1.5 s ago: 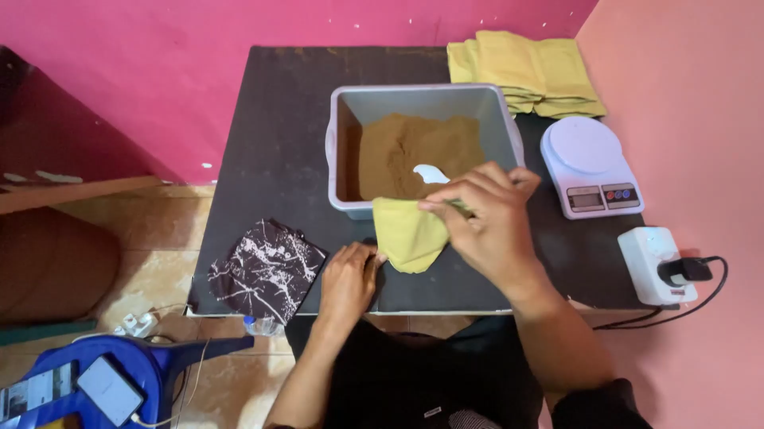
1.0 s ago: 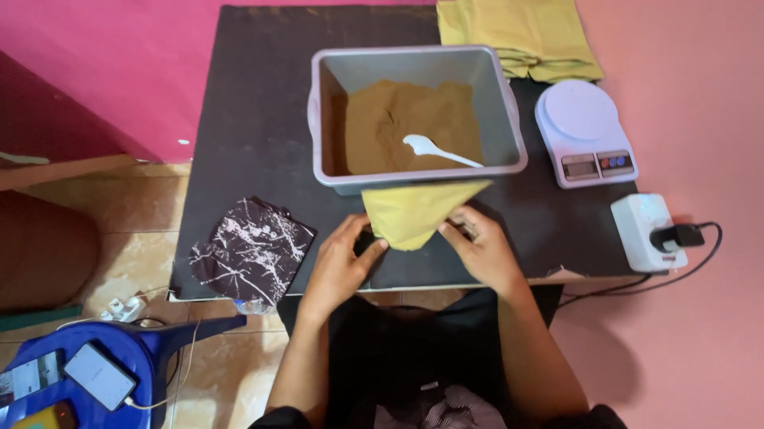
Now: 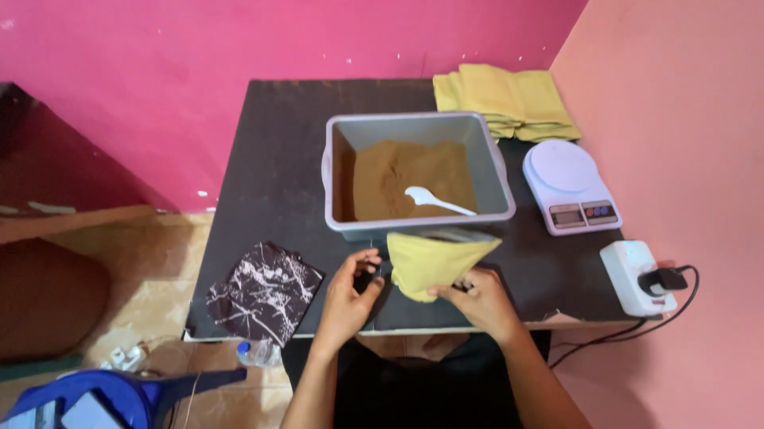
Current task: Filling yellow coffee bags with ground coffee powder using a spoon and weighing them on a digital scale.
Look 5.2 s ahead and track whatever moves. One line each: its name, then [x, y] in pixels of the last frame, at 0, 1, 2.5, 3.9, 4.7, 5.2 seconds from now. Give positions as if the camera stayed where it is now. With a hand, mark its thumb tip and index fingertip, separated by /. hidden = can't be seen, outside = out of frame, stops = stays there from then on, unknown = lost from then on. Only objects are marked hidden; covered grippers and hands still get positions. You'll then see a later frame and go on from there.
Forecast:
yellow coffee bag: [432, 262] [443, 263] [486, 256] [449, 258] [463, 261] [456, 270]
right hand: [437, 290]/[450, 289] [438, 293]/[457, 296] [464, 282]/[470, 274] [456, 285]/[454, 272] [465, 285]/[467, 271] [462, 289]/[463, 280]

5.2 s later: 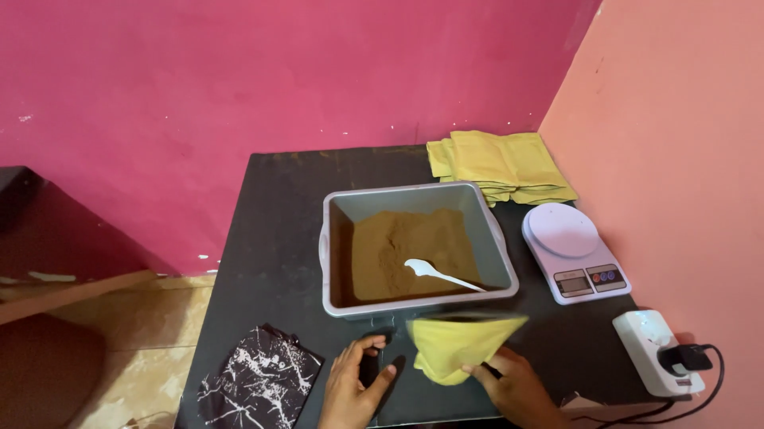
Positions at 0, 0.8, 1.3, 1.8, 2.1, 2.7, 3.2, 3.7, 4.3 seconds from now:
yellow coffee bag: [460, 346] [437, 344] [435, 340] [454, 359] [433, 336] stops
left hand: [393, 366]/[384, 340] [313, 213]/[305, 208] [312, 224]/[316, 213] [314, 231]/[317, 230] [315, 232]/[318, 229] [313, 233]/[316, 226] [312, 231]/[316, 225] [314, 233]/[316, 223] [330, 225]/[332, 206]
right hand: [467, 369]/[468, 357] [431, 371]/[419, 346] [425, 358]/[407, 331] [442, 359]/[423, 337] [416, 327]/[416, 356] [427, 343]/[404, 327] [427, 354]/[410, 329] [426, 353]/[417, 328] [427, 352]/[419, 334]

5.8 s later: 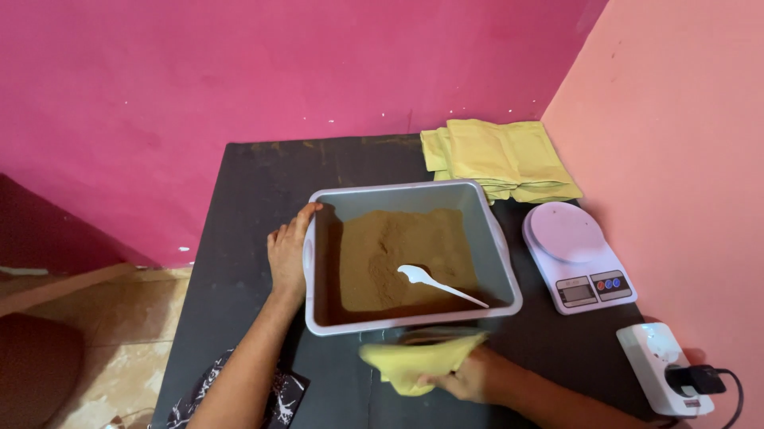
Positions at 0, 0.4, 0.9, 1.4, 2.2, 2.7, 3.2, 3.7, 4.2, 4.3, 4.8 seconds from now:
yellow coffee bag: [419, 361] [463, 357] [460, 358] [447, 341] [418, 359] [417, 360] [420, 358] [417, 362] [464, 362] [419, 360] [417, 361]
right hand: [423, 380]/[408, 344] [445, 364]/[397, 358] [435, 367]/[402, 358] [433, 370]/[433, 332] [420, 379]/[415, 362] [419, 379]/[410, 358] [421, 379]/[411, 357] [422, 380]/[414, 358] [490, 365]/[390, 370] [421, 380]/[410, 355] [422, 384]/[417, 364]

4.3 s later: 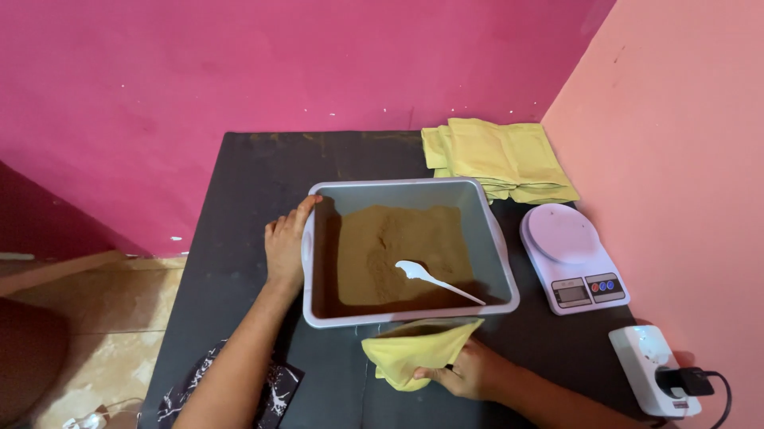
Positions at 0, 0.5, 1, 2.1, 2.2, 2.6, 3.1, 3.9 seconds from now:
yellow coffee bag: [417, 354] [412, 355] [414, 354] [409, 347] [405, 350] [445, 349] [416, 347] [429, 334]
left hand: [318, 228]/[316, 197] [319, 228]/[317, 200] [318, 230]/[318, 200] [275, 216]/[277, 175] [272, 195]/[260, 171] [440, 343]/[438, 343] [402, 382]/[394, 326] [422, 343]/[410, 342]
right hand: [418, 374]/[408, 349] [419, 377]/[414, 358] [419, 376]/[410, 354] [415, 378]/[408, 342] [416, 397]/[408, 349] [412, 394]/[423, 363] [445, 393]/[453, 348] [447, 330]/[453, 332]

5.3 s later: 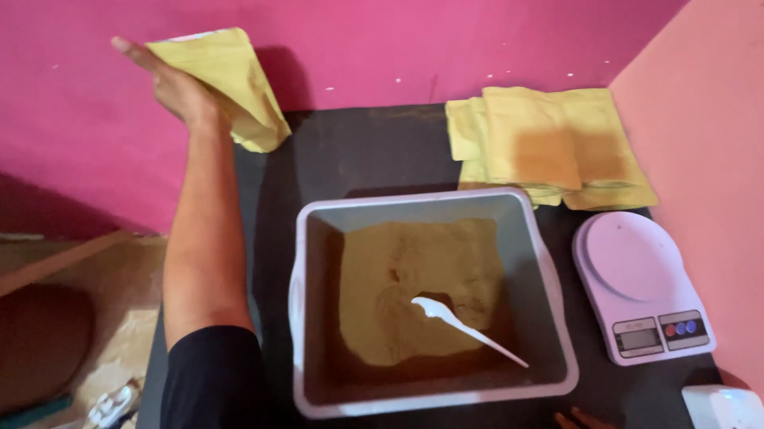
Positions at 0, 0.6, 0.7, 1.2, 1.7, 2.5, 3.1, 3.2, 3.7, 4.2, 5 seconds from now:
yellow coffee bag: [530, 137] [530, 137] [530, 134] [553, 111] [736, 301] [408, 265] [415, 232] [414, 231] [385, 182] [339, 171] [331, 174]
white plastic spoon: [461, 325] [461, 325] [461, 325] [461, 325] [461, 325] [461, 325] [456, 319] [454, 318] [439, 273] [420, 230] [429, 238]
left hand: [124, 42]/[185, 58] [524, 142]/[470, 162] [524, 151]/[485, 161] [552, 115]/[531, 129] outside outside/[390, 254] [439, 334]/[321, 214] [451, 340]/[315, 219] [472, 257]/[379, 171] [386, 220]/[376, 150] [369, 220]/[376, 145]
right hand: outside/[553, 409] outside/[551, 408] outside/[546, 406] outside/[550, 414] [645, 381]/[727, 277] outside/[384, 296] [498, 347]/[512, 351] [500, 341]/[505, 349] [476, 275]/[479, 277] [439, 232]/[440, 233] [440, 247]/[448, 239]

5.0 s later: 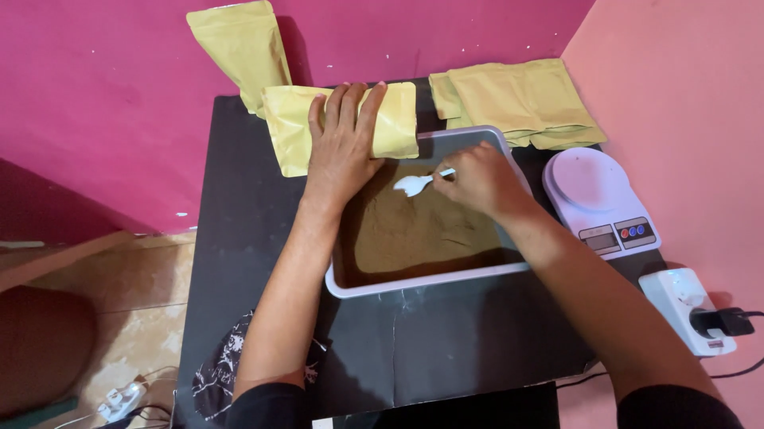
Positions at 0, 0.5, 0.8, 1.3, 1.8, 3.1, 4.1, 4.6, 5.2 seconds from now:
yellow coffee bag: [341, 125] [339, 126] [339, 127] [333, 127] [294, 149] [297, 164] [294, 169] [297, 169] [301, 173]
white plastic spoon: [425, 180] [426, 198] [421, 185] [425, 201] [408, 187] [447, 195] [427, 199] [428, 183] [416, 221]
left hand: [375, 163]/[381, 87] [373, 165]/[379, 90] [373, 164]/[379, 90] [374, 162]/[374, 86] [362, 180]/[309, 82] [367, 194]/[314, 96] [362, 202]/[315, 102] [365, 205]/[317, 103] [366, 210]/[320, 109]
right hand: [435, 184]/[441, 178] [420, 206]/[430, 199] [427, 190]/[437, 183] [421, 210]/[419, 205] [433, 190]/[403, 192] [448, 197]/[445, 194] [432, 208]/[426, 199] [437, 182]/[447, 178] [413, 234]/[410, 228]

